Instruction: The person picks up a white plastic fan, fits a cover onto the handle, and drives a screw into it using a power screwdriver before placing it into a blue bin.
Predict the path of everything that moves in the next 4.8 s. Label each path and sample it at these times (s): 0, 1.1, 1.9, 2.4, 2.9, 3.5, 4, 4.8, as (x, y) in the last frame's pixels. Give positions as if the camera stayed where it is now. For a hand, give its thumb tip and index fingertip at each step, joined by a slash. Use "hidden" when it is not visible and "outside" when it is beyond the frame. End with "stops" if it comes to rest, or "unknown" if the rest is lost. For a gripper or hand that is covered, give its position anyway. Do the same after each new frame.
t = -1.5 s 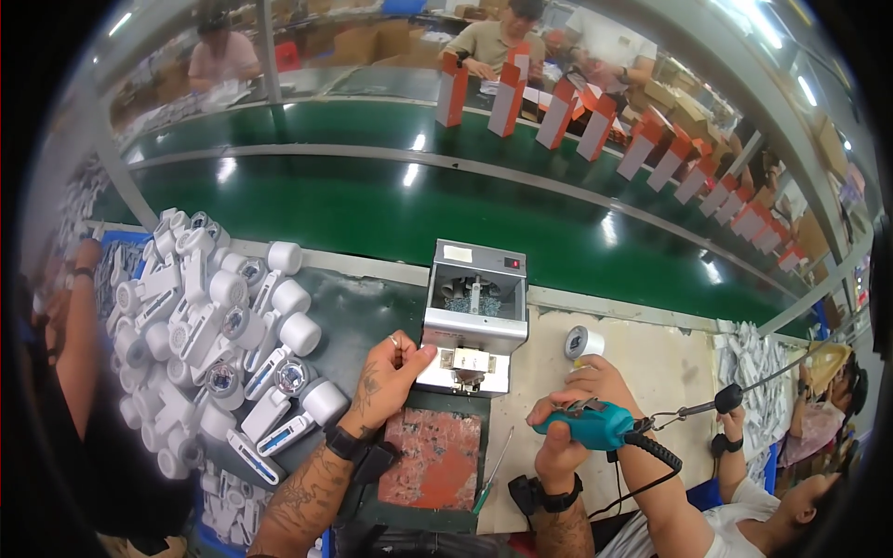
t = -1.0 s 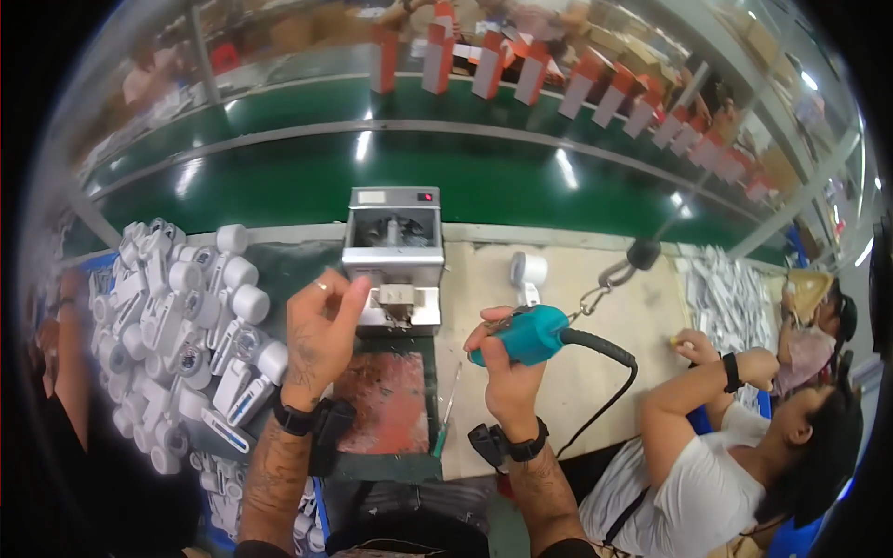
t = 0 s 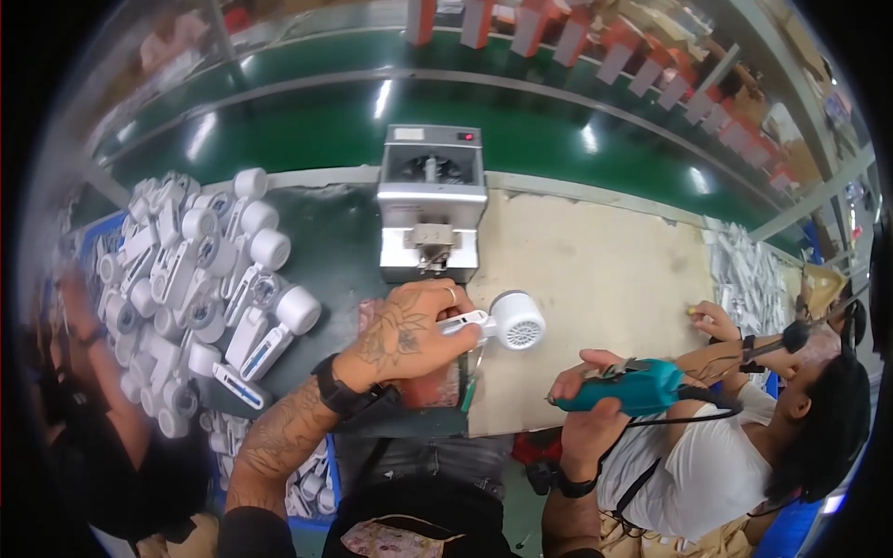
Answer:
white plastic handheld fan: (494, 322) (450, 334) (443, 335) (442, 327) (444, 323) (445, 325) (472, 341) hidden
teal power screwdriver: (628, 388) (507, 249) (505, 266) (475, 193) (518, 292) (526, 289) (654, 258) (596, 273)
left hand: (476, 332)/(470, 318) (443, 348)/(440, 315) (443, 350)/(438, 314) (435, 345)/(443, 311) (434, 339)/(442, 309) (435, 338)/(446, 309) (450, 357)/(452, 323) (217, 236)/(195, 212)
right hand: (615, 405)/(589, 361) (470, 256)/(457, 237) (463, 277)/(465, 275) (447, 190)/(442, 198) (499, 305)/(482, 271) (489, 304)/(483, 296) (683, 240)/(640, 221) (575, 275)/(567, 252)

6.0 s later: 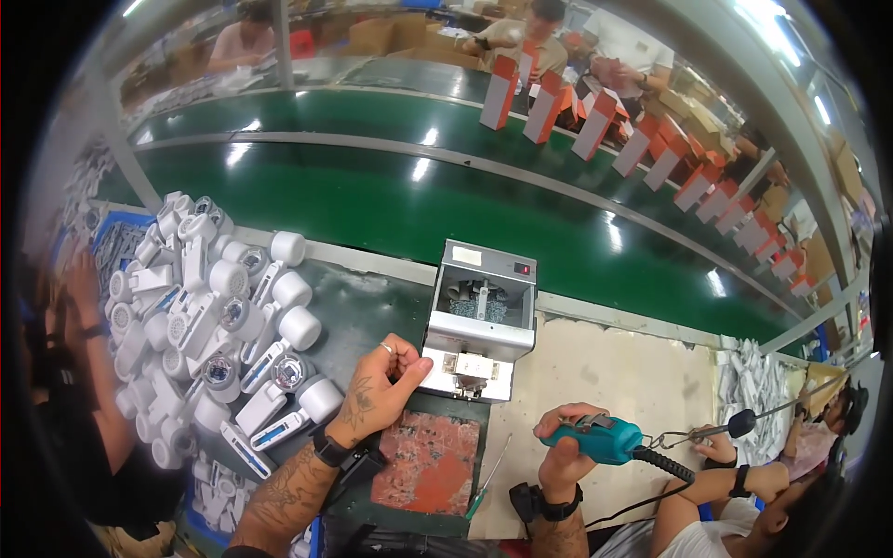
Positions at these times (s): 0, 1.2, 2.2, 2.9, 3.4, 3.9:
teal power screwdriver: (600, 438) (588, 424) (588, 431) (587, 439) (581, 437) (578, 439)
right hand: (564, 445)/(571, 408) (549, 423)/(562, 395) (549, 427)/(572, 398) (544, 439)/(566, 404) (538, 439)/(560, 403) (530, 440)/(558, 404)

